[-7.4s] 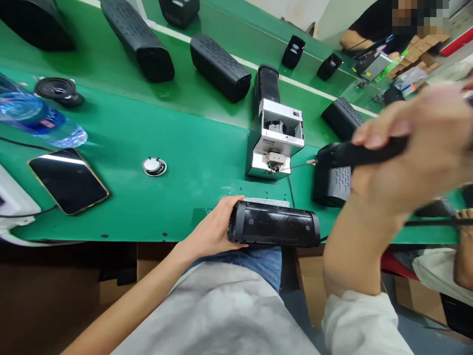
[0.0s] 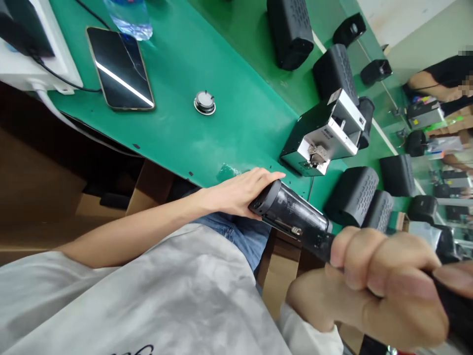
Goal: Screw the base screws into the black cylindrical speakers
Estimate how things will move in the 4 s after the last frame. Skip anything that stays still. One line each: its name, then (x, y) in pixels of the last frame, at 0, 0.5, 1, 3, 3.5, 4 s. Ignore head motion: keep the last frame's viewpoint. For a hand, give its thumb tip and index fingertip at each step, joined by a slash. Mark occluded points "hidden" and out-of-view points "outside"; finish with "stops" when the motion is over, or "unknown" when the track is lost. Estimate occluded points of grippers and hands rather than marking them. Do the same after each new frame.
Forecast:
black electric screwdriver: hidden (424, 264) outside hidden hidden hidden

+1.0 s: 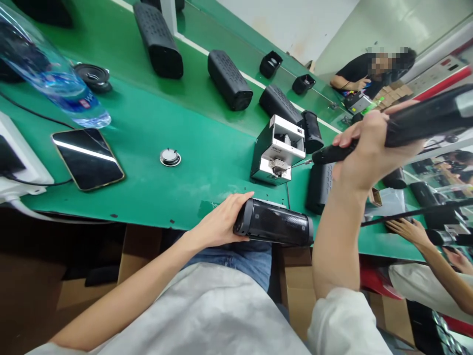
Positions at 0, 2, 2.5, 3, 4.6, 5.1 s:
black electric screwdriver: (384, 132) hidden hidden hidden (403, 271) (389, 265)

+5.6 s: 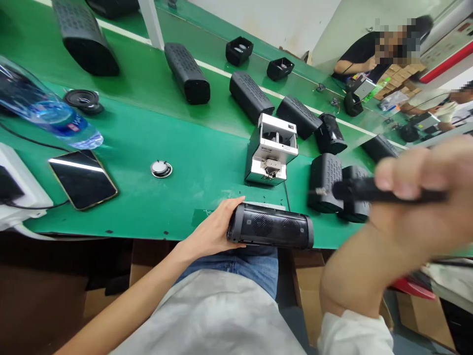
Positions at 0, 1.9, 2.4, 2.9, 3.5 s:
black electric screwdriver: hidden hidden hidden (402, 142) (366, 107)
left hand: (242, 243)/(245, 198) (246, 246)/(238, 190) (242, 241)/(239, 195) (242, 244)/(243, 197) (242, 245)/(245, 198)

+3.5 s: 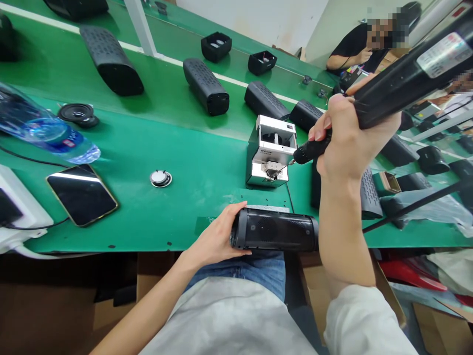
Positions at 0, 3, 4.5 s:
black cylindrical speaker with mesh grille: (275, 231) (275, 232) (203, 100)
black electric screwdriver: (370, 106) hidden (342, 247)
left hand: (248, 251)/(248, 203) (249, 258)/(248, 208) (161, 189)/(136, 173)

